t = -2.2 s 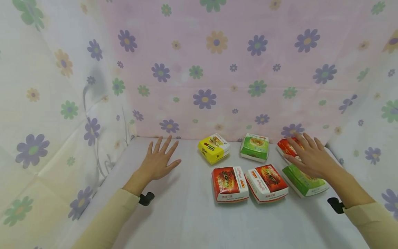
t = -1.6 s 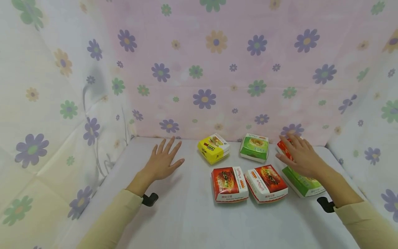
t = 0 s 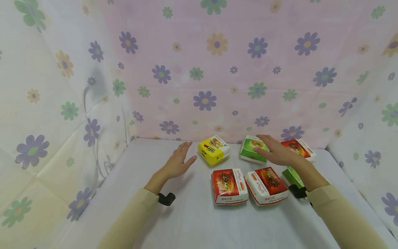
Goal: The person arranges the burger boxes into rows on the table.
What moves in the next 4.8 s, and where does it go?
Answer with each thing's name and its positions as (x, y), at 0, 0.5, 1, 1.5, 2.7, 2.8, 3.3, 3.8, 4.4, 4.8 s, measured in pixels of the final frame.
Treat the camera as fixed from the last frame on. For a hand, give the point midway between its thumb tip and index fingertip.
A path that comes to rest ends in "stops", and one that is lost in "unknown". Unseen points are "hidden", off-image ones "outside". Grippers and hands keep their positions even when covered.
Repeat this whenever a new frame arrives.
left hand: (190, 149) (194, 149) (197, 147) (198, 151) (201, 150) (200, 150) (198, 150) (199, 149) (196, 146) (196, 144)
right hand: (251, 142) (243, 140) (236, 136) (227, 140) (219, 153) (219, 154) (222, 145) (218, 141) (220, 149) (220, 150)

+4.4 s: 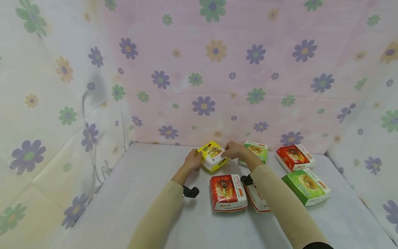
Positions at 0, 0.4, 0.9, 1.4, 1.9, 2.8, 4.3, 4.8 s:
yellow burger box: (213, 156) (213, 156) (213, 156) (213, 156) (211, 157) (207, 152) (189, 152) (188, 153)
left hand: (195, 151) (195, 148) (195, 155) (199, 160) (196, 155) (193, 149) (175, 149) (174, 150)
right hand: (219, 153) (219, 155) (220, 153) (216, 153) (216, 161) (211, 156) (193, 156) (194, 159)

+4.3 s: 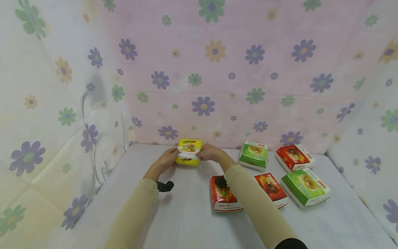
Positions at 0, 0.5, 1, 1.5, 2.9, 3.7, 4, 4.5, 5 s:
left hand: (175, 149) (174, 151) (172, 152) (168, 154) (201, 182) (214, 189) (210, 189) (205, 181) (201, 178)
right hand: (193, 157) (194, 160) (194, 155) (205, 153) (233, 173) (231, 176) (230, 178) (231, 185) (228, 175)

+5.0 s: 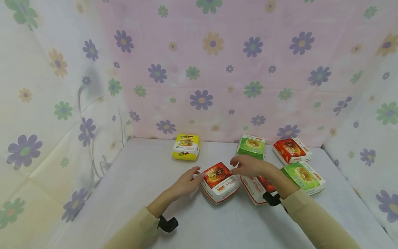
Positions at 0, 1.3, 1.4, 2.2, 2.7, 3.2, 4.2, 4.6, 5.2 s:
red and white burger box: (220, 183) (218, 184) (217, 184) (216, 184) (217, 184) (217, 184) (216, 183) (216, 182) (212, 179)
right hand: (226, 169) (221, 172) (221, 173) (223, 169) (227, 178) (227, 181) (225, 182) (224, 180) (221, 176)

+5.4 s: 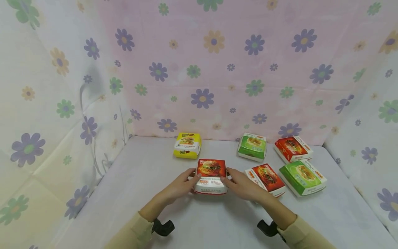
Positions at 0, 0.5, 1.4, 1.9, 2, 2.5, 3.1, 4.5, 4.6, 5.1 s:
red and white burger box: (211, 176) (204, 175) (191, 177) (184, 176) (183, 176) (179, 177) stops
left hand: (196, 172) (190, 171) (176, 173) (169, 172) (168, 172) (164, 172) (162, 174) stops
right hand: (220, 173) (212, 173) (198, 175) (191, 175) (190, 175) (186, 176) (185, 179) (191, 182) (192, 183) (197, 185)

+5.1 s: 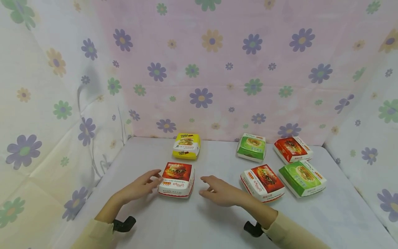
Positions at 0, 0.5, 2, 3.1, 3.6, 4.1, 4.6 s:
left hand: (158, 175) (159, 169) (202, 148) (222, 141) (226, 141) (232, 146) (234, 147)
right hand: (196, 186) (207, 184) (243, 165) (256, 147) (259, 135) stops

